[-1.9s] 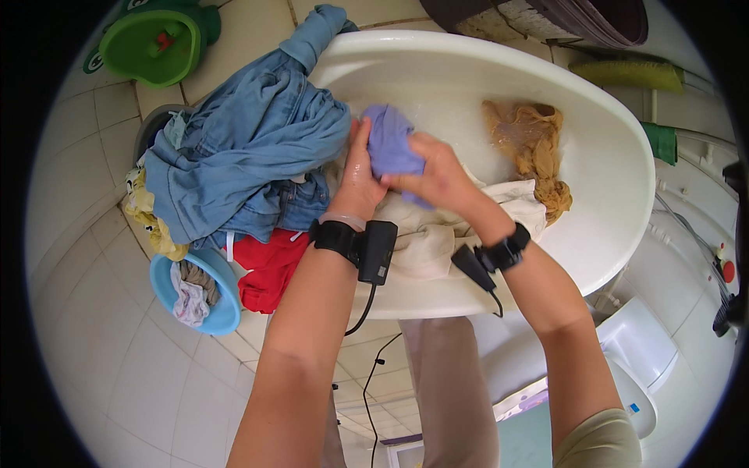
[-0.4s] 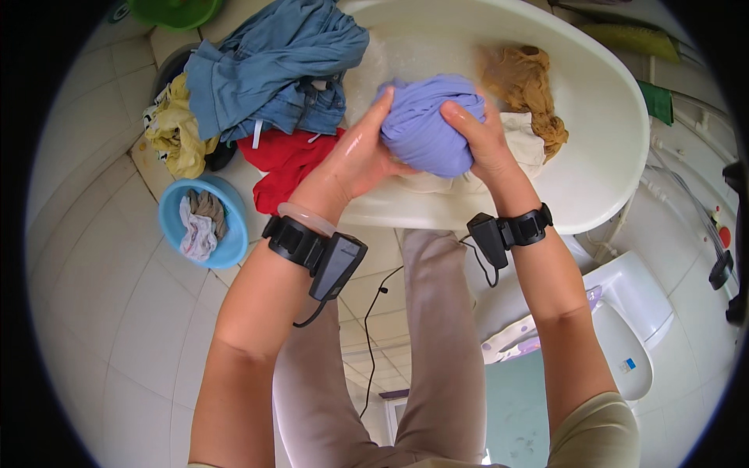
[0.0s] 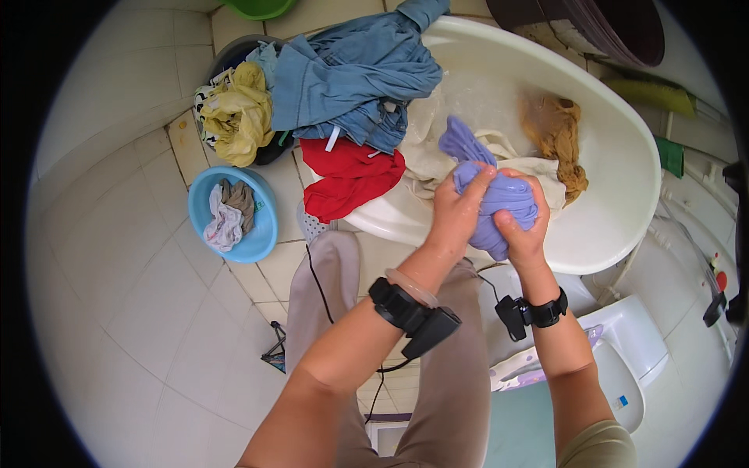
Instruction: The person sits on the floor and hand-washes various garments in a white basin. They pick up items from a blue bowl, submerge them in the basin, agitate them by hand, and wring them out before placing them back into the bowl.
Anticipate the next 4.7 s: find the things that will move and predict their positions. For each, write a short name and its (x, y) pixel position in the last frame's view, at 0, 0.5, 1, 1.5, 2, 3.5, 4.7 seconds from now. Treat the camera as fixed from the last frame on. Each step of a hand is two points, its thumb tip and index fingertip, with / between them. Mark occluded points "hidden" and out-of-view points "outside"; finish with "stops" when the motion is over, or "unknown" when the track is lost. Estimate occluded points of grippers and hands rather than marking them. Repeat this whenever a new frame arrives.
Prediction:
lavender garment: (497, 201) (501, 196) (243, 263) (249, 214) stops
tan garment: (559, 138) (559, 138) (559, 138) (553, 126) (474, 106) (458, 104) (473, 136)
left hand: (485, 168)/(484, 167) (487, 182)/(479, 176) (217, 263)/(219, 257) (386, 237)/(391, 212) (453, 113)/(435, 96) (441, 81)/(457, 95) (455, 94)/(474, 106)
right hand: (492, 215)/(504, 183) (513, 182)/(503, 179) (530, 154)/(531, 150) (526, 133)/(544, 124) (483, 128)/(492, 101) (460, 117)/(469, 99) (472, 166)/(486, 142)

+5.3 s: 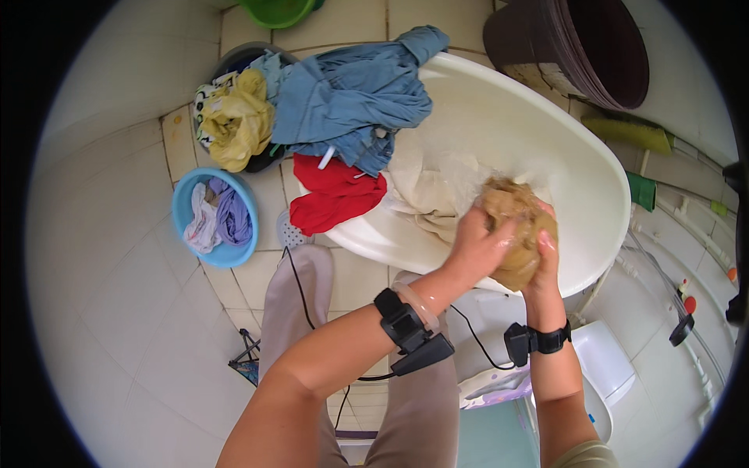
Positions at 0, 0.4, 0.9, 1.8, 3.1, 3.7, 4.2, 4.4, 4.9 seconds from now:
tan garment: (515, 228) (536, 245) (231, 233) (212, 219) stops
cream garment: (435, 197) (435, 197) (435, 197) (448, 168) (468, 141) (496, 150) (471, 151) (468, 144) (485, 147)
left hand: (516, 217)/(517, 202) (525, 233)/(527, 214) (193, 231)/(209, 219) (384, 257)/(388, 241) (441, 179)/(451, 146) (459, 156)/(471, 134) (429, 156)/(444, 115) (431, 142)/(435, 120) (450, 202)/(467, 191)
right hand: (543, 231)/(528, 198) (560, 233)/(537, 207) (481, 214)/(478, 205) (467, 170)/(471, 158) (454, 180)/(467, 139) (492, 161)/(499, 146) (451, 195)/(463, 151) (457, 172)/(469, 140) (508, 177)/(519, 154)

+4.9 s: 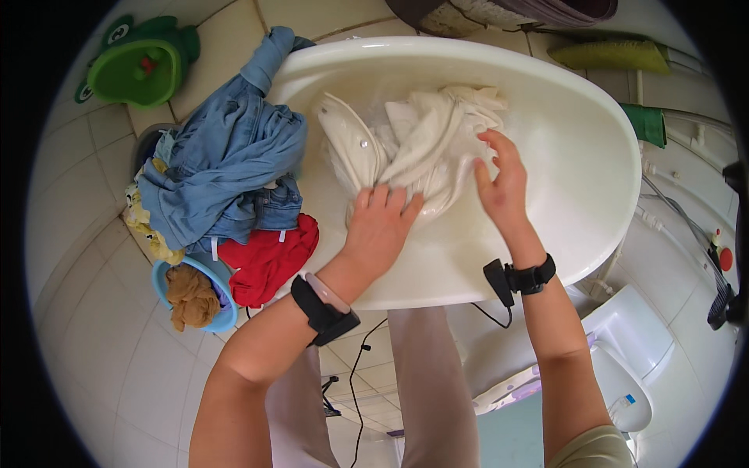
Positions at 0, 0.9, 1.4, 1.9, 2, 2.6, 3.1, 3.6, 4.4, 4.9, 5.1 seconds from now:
cream garment: (410, 146) (413, 130) (405, 147) (406, 120) (408, 127) (402, 154) (396, 161) (420, 263) (541, 286) (510, 291) (398, 350)
left hand: (399, 222)/(416, 202) (368, 141)/(376, 113) (372, 190)/(384, 136) (376, 130)/(388, 109) (375, 150)/(390, 122) (378, 176)/(379, 138) (378, 169)/(351, 141) (361, 211)/(409, 205) (510, 310)/(521, 278) (457, 299)/(495, 288) (290, 369)/(370, 337)
right hand: (467, 165)/(473, 131) (448, 137)/(458, 110) (422, 190)/(401, 132) (428, 130)/(425, 109) (429, 146)/(428, 118) (419, 187)/(417, 137) (428, 172)/(425, 145) (417, 350)/(427, 340) (576, 305)/(571, 277) (546, 290)/(535, 262) (400, 367)/(398, 338)

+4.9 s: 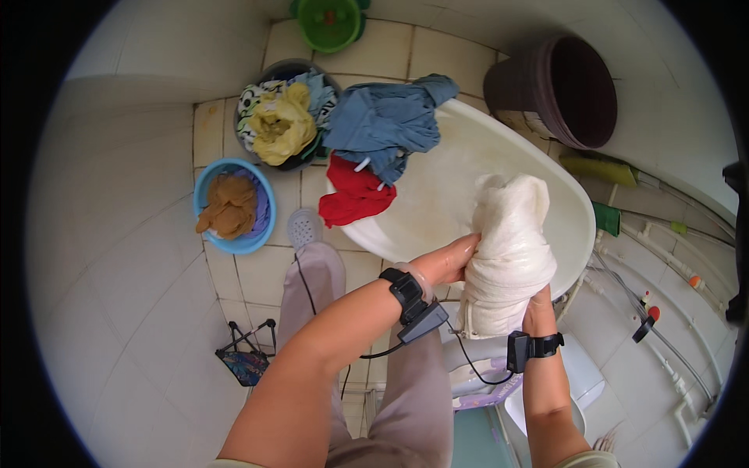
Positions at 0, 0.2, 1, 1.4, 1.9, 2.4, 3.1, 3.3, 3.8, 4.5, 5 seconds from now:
cream garment: (509, 255) (467, 253) (236, 213) stops
yellow garment: (281, 122) (281, 122) (281, 122) (298, 129) (392, 268) (523, 269) (523, 203) stops
bunch of patterned, light blue and black clothes: (255, 103) (255, 103) (255, 103) (255, 103) (255, 103) (284, 118) (280, 124) (265, 120) (161, 121) (484, 207) (468, 201)
left hand: (497, 234)/(505, 246) (436, 225)/(457, 237) (213, 215)/(220, 220) (226, 170)/(220, 162) (263, 147)/(251, 121) (299, 150)/(323, 101) (275, 121)/(283, 99) (238, 129)/(240, 104) (77, 186)/(85, 110) (534, 349)/(597, 250) (473, 261)/(519, 227)
right hand: (531, 248)/(526, 238) (483, 240)/(482, 230) (261, 207)/(257, 172) (306, 142)/(316, 119) (447, 288)/(453, 250) (567, 333)/(564, 324) (501, 321)/(500, 316) (498, 319)/(495, 310) (496, 315)/(490, 305) (561, 339)/(555, 326) (655, 403)/(661, 410)

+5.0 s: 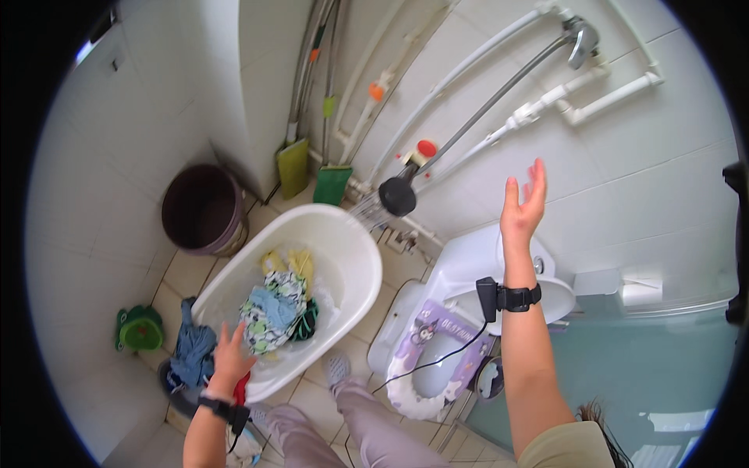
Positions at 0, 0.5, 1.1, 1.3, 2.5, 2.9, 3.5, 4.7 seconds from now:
bunch of navy and grey clothes: (153, 388) (153, 388) (153, 388) (153, 388) (236, 348) (237, 308) stops
grey plastic basin: (183, 387) (183, 387) (183, 387) (183, 387) (183, 387) (195, 384) (180, 390) (448, 403)
left hand: (254, 363)/(243, 324) (223, 441)/(210, 427) (194, 406)/(174, 405) (192, 384)/(169, 379) (199, 397)/(180, 372) (217, 405)/(221, 408) (205, 416)/(205, 415) (340, 459)/(335, 440)
right hand: (517, 180)/(542, 161) (534, 80)/(557, 48) (299, 368)/(290, 353) (298, 382)/(293, 369) (284, 391)/(276, 382) (296, 398)/(291, 391) (293, 401)/(288, 394) (492, 424)/(494, 423)

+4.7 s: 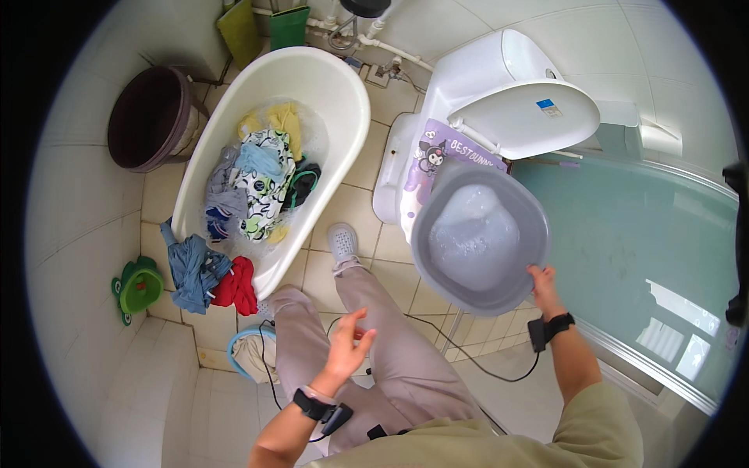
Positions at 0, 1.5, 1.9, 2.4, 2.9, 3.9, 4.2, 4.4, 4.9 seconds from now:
bunch of navy and grey clothes: (224, 199) (224, 199) (224, 199) (224, 199) (221, 197) (223, 216) (223, 216) (222, 215) (215, 225)
grey plastic basin: (480, 239) (203, 330) (207, 333) (194, 313) stops
left hand: (372, 333)/(362, 310) (265, 361)/(272, 345) (242, 341)/(245, 338) (242, 335)/(246, 332) (252, 249)/(241, 243) (211, 219)/(221, 209) (217, 221)/(224, 214) (226, 221)/(227, 226) (207, 226)/(218, 214)
right hand: (528, 265)/(529, 264) (246, 309)/(235, 284) (259, 288)/(256, 272) (293, 203)/(290, 192) (239, 202)/(217, 195) (230, 214)/(226, 209) (216, 218)/(217, 211) (222, 201)/(211, 190) (217, 234)/(218, 231)

